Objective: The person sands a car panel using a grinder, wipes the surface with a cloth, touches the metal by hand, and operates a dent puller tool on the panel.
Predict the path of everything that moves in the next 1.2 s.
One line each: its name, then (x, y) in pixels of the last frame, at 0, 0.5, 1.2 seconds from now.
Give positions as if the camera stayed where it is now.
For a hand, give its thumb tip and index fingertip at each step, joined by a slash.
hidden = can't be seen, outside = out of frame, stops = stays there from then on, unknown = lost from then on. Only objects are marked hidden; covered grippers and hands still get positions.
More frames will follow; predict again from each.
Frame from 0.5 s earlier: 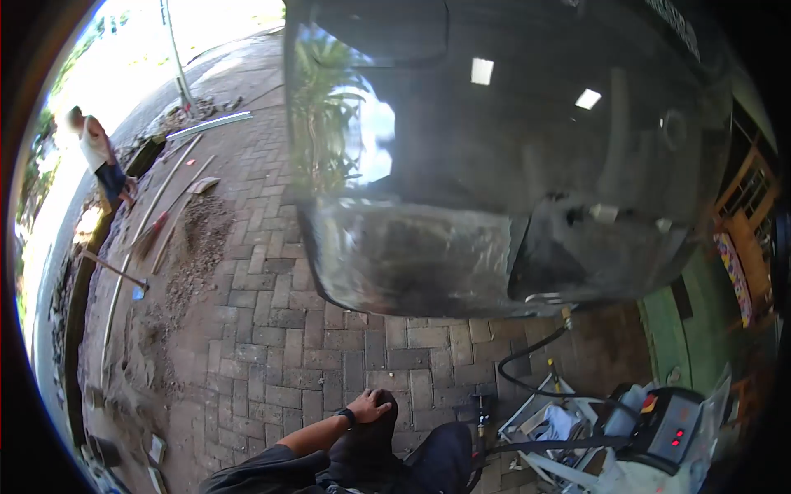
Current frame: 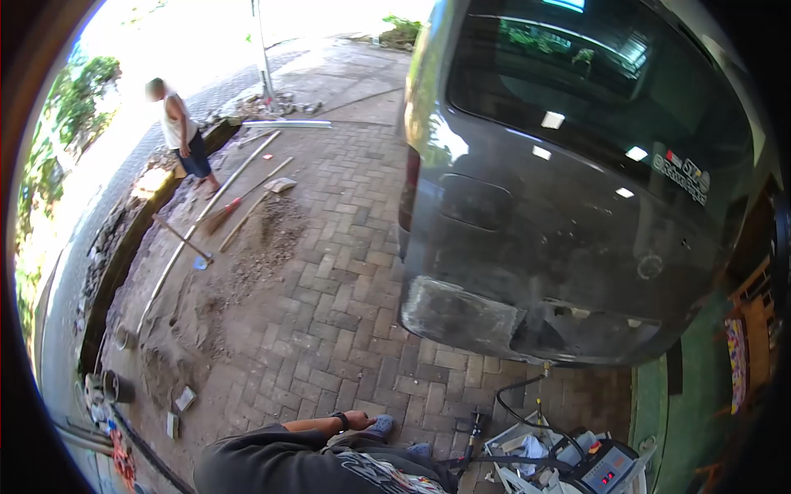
left hand: (379, 420)/(366, 423) (348, 422)/(338, 428) (333, 413)/(325, 421)
right hand: (509, 437)/(513, 435) (511, 442)/(515, 439) (488, 447)/(492, 444)

